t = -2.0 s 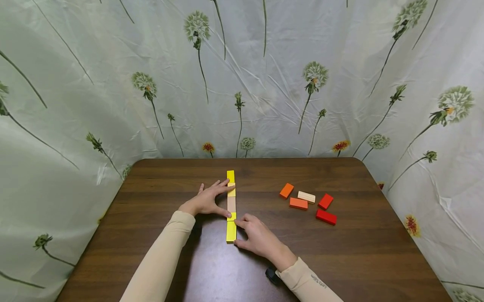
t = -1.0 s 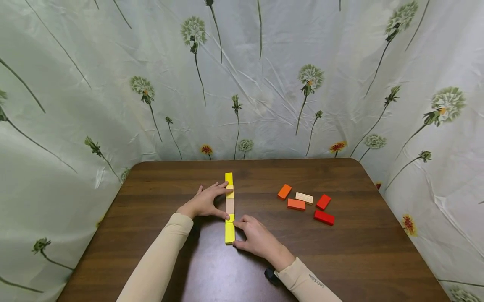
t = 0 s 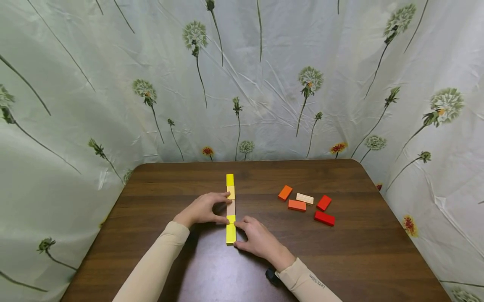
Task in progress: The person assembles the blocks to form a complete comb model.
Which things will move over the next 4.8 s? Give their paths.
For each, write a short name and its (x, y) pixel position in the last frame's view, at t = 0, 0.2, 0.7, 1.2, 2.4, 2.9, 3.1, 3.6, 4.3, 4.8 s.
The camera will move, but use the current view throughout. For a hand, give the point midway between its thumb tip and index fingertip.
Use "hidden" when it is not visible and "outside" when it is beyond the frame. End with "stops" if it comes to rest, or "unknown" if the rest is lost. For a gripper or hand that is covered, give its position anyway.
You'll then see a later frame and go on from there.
orange block: (285, 193) (285, 193) (285, 193) (285, 193) (285, 193) (284, 193) (284, 193) (278, 196) (261, 213) (245, 239)
right hand: (232, 237) (231, 237) (231, 237) (238, 232) (283, 196) (285, 196) (286, 196) (279, 198) (263, 216) (246, 241)

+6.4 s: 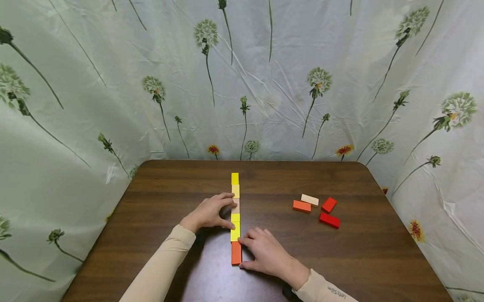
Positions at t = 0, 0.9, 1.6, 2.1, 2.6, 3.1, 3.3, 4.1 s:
left hand: (234, 219) (234, 219) (233, 213) (229, 191) (234, 190) (235, 191) unknown
right hand: (237, 256) (235, 256) (241, 248) (269, 222) (299, 208) stops

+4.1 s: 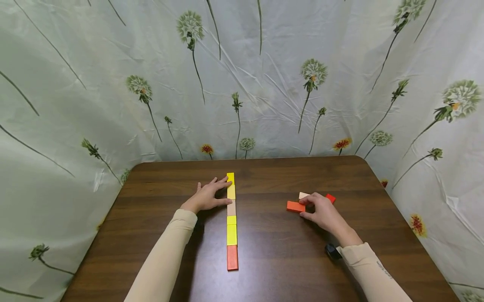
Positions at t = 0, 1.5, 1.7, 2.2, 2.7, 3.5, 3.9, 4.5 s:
orange block: (296, 207) (264, 177) (262, 177) (258, 176) (249, 178) (242, 179) stops
right hand: (299, 211) (267, 180) (265, 179) (261, 179) (250, 179) (244, 181) (244, 181) (248, 181)

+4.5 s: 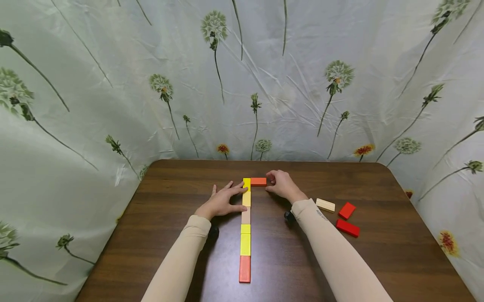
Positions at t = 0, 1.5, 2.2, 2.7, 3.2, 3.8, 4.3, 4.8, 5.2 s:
cream wooden block: (325, 205) (325, 205) (326, 205) (327, 206) (326, 206) (326, 206) (324, 204) (314, 199) (300, 196)
right hand: (264, 184) (305, 196) (320, 203) (328, 209) (330, 211) (330, 210) (328, 209) (318, 204) (304, 200)

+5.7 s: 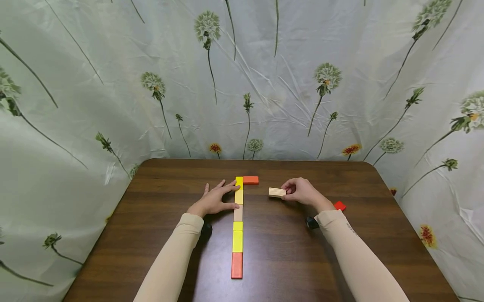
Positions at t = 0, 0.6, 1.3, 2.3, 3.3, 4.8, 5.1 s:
cream wooden block: (277, 193) (265, 194) (257, 194) (251, 192) stops
right hand: (281, 196) (268, 197) (260, 197) (254, 194) (254, 194) (322, 195) (332, 200)

